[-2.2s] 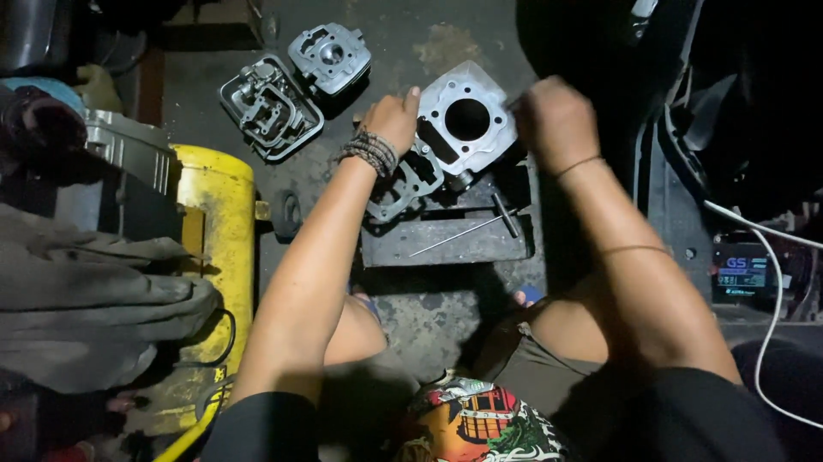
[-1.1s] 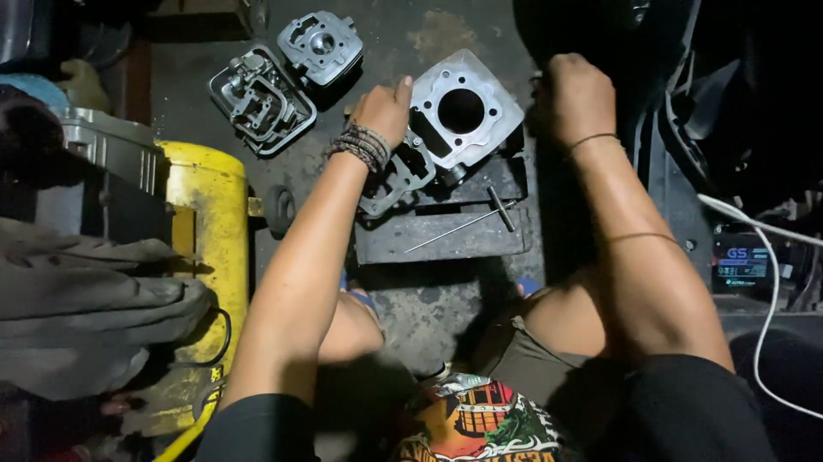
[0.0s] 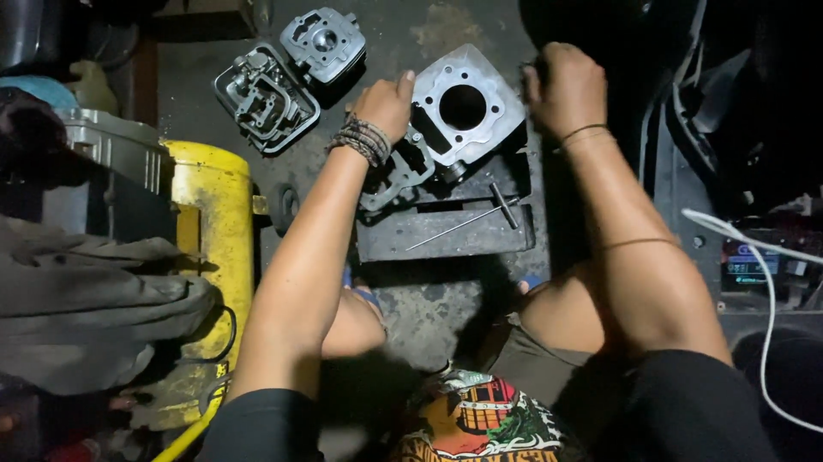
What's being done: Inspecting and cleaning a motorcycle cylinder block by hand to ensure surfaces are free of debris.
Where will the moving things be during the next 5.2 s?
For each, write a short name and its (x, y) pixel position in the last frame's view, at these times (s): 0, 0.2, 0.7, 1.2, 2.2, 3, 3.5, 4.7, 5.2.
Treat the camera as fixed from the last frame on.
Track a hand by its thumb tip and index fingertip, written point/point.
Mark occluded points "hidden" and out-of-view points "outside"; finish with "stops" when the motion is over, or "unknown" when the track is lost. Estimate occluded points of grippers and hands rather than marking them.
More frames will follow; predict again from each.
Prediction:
silver cylinder block: (462, 110) (470, 106) (469, 109) (456, 117) (464, 112) (456, 113) (461, 117) (434, 124) (436, 129)
small dark gray rag: (535, 72) (422, 92) (415, 87) (455, 93) (418, 101) (497, 97) (548, 85) (502, 124) (523, 106)
left hand: (410, 73)/(407, 114) (408, 75)/(402, 116) (406, 80)/(397, 112) (410, 81)/(399, 125) (406, 80)/(400, 113) (408, 77)/(394, 116) (408, 63)/(391, 74) (437, 179)/(440, 72) (461, 130)/(431, 72)
right hand: (535, 72)/(548, 69) (427, 91)/(436, 85) (426, 83)/(434, 75) (458, 99)/(465, 86) (422, 104)/(436, 97) (501, 100)/(502, 93) (555, 81)/(558, 71) (487, 125)/(495, 132) (534, 100)/(523, 100)

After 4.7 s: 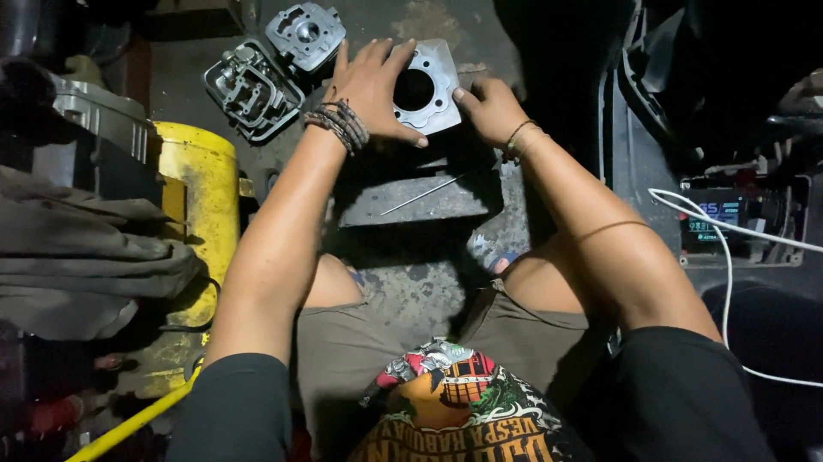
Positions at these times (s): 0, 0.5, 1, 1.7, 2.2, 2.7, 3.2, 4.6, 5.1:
small dark gray rag: (473, 92) (491, 72) (444, 40) (448, 76) (469, 86) (459, 71) (477, 50) (506, 52) hidden
left hand: (414, 145)/(410, 40) (432, 93)/(403, 42) (436, 66)/(423, 33) (462, 95)/outside (434, 73)/outside (403, 23)/outside (425, 102)/(419, 55) (431, 125)/(420, 62) (431, 125)/(423, 62)
right hand: (459, 94)/(468, 102) (500, 64)/(491, 68) (456, 48)/(461, 30) (460, 71)/(448, 78) (479, 86)/(477, 100) (463, 77)/(474, 91) (487, 63)/(492, 37) (501, 55)/(510, 37) (484, 83)/(503, 98)

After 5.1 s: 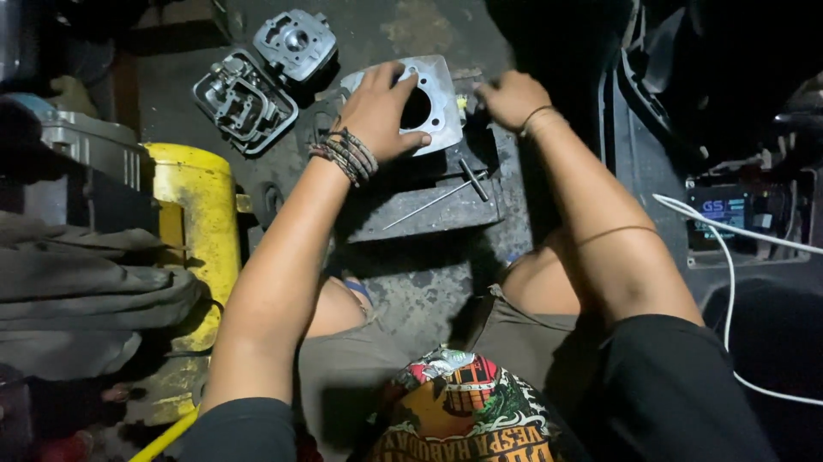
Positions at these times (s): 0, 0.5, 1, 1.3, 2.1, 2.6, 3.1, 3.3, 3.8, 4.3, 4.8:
small yellow and red tube: (462, 103) (469, 80) (462, 58) (458, 61) (448, 55) (449, 51) (459, 46) (468, 47) (475, 42) (457, 62) (455, 63)
small white tube cap: hidden hidden (440, 82) (436, 83) (428, 69) (426, 66) (401, 62) (406, 67) hidden hidden hidden
left hand: (423, 138)/(412, 73) (426, 140)/(415, 78) (441, 113)/(426, 76) (441, 102)/(430, 73) (426, 75)/(427, 68) (427, 73)/(425, 62) (393, 56)/(407, 96) (403, 69)/(398, 75) (435, 117)/(427, 110) (444, 133)/(432, 120) (446, 134)/(433, 123)
right hand: (478, 88)/(498, 101) (459, 93)/(490, 93) (447, 66)/(460, 71) (445, 71)/(446, 70) (443, 63)/(458, 78) (443, 57)/(453, 80) (453, 55)/(461, 62) (464, 58)/(470, 54) (473, 51)/(482, 52) (455, 77)/(476, 70) (458, 75)/(472, 71)

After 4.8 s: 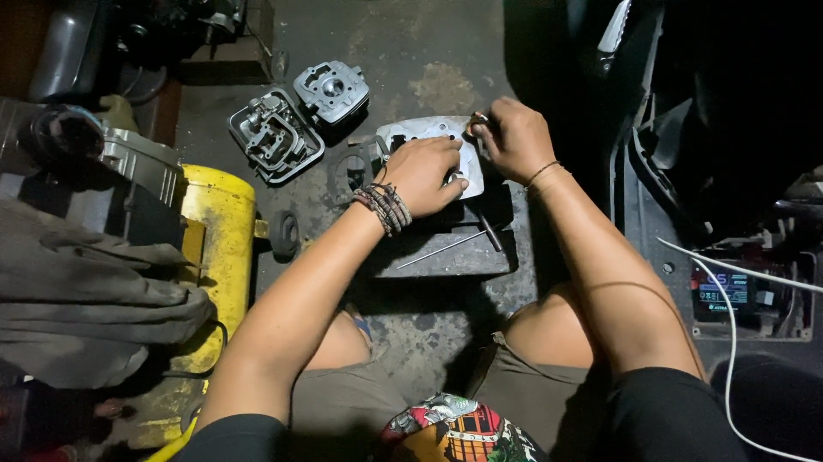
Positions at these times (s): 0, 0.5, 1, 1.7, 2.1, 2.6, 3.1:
small yellow and red tube: (477, 122) (501, 112) (481, 117) (502, 108) (520, 107) (483, 131) (488, 132)
left hand: (465, 183)/(453, 172) (463, 181)/(449, 169) (463, 181)/(449, 172) (463, 179)/(450, 170) (463, 155)/(459, 142) (460, 138)/(458, 125) (465, 149)/(478, 123)
right hand: (479, 132)/(492, 130) (513, 118)/(519, 110) (481, 125)/(498, 124) (511, 116)/(514, 113) (515, 123)/(520, 115) (489, 143)/(490, 131) (481, 135)/(488, 140)

